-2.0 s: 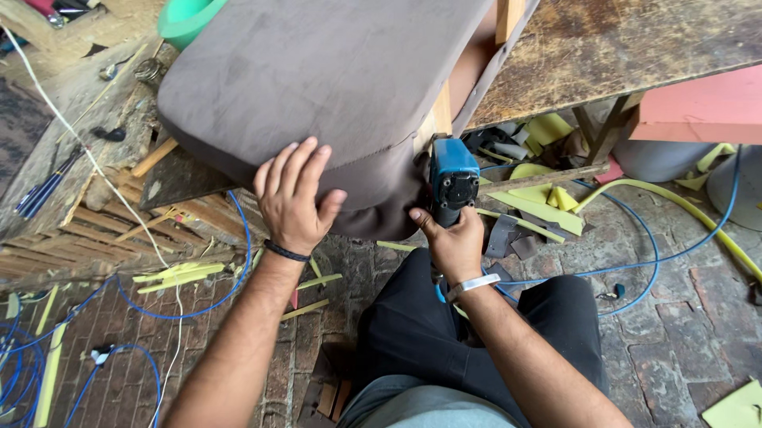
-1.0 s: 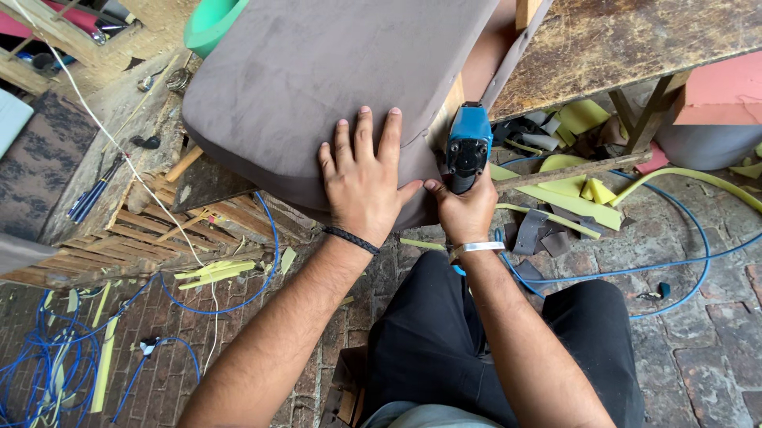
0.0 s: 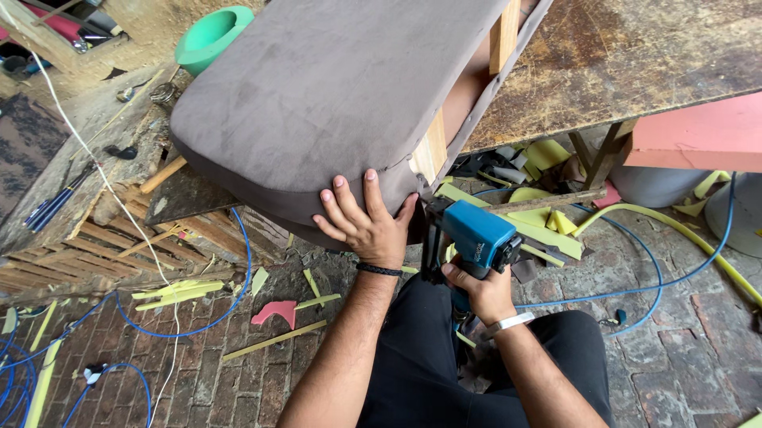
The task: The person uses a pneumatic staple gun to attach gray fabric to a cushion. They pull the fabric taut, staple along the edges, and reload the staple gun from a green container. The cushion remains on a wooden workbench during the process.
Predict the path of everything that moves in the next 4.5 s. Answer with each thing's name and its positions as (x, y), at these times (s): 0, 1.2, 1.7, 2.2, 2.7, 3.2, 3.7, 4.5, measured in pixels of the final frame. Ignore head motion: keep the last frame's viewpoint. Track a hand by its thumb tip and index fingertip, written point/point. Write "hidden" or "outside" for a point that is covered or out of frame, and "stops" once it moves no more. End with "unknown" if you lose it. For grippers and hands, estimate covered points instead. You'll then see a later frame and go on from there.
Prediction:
blue pneumatic staple gun: (474, 238) (452, 236) (437, 255) (440, 258) (423, 269) (465, 254) (450, 263) (455, 253)
left hand: (412, 191)/(368, 171) (398, 256)/(390, 224) (406, 272)/(395, 232) (404, 271)/(402, 235) (407, 273)/(398, 236) (392, 279)/(394, 244) (400, 277)/(404, 248) (388, 274)/(393, 269)
right hand: (445, 264)/(454, 244) (436, 271)/(440, 250) (423, 288)/(429, 274) (423, 292)/(431, 268) (411, 291)/(424, 287) (436, 288)/(443, 266) (430, 296)/(439, 276) (429, 287)/(435, 277)

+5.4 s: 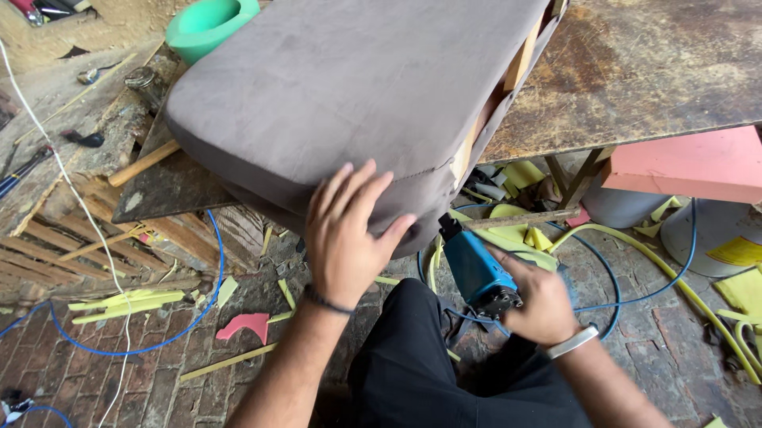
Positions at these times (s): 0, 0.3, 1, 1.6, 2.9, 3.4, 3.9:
blue pneumatic staple gun: (479, 270) (485, 247) (477, 240) (474, 237) (492, 223) (492, 285) (478, 254)
left hand: (404, 216)/(381, 176) (428, 198)/(402, 140) (428, 193)/(398, 142) (428, 190)/(401, 142) (430, 186)/(403, 143) (414, 213)/(404, 183) (427, 210)/(409, 181)
right hand: (505, 305)/(490, 253) (521, 272)/(490, 214) (517, 262)/(486, 207) (512, 255)/(493, 203) (538, 235)/(507, 187) (483, 313)/(491, 302) (511, 270)/(485, 221)

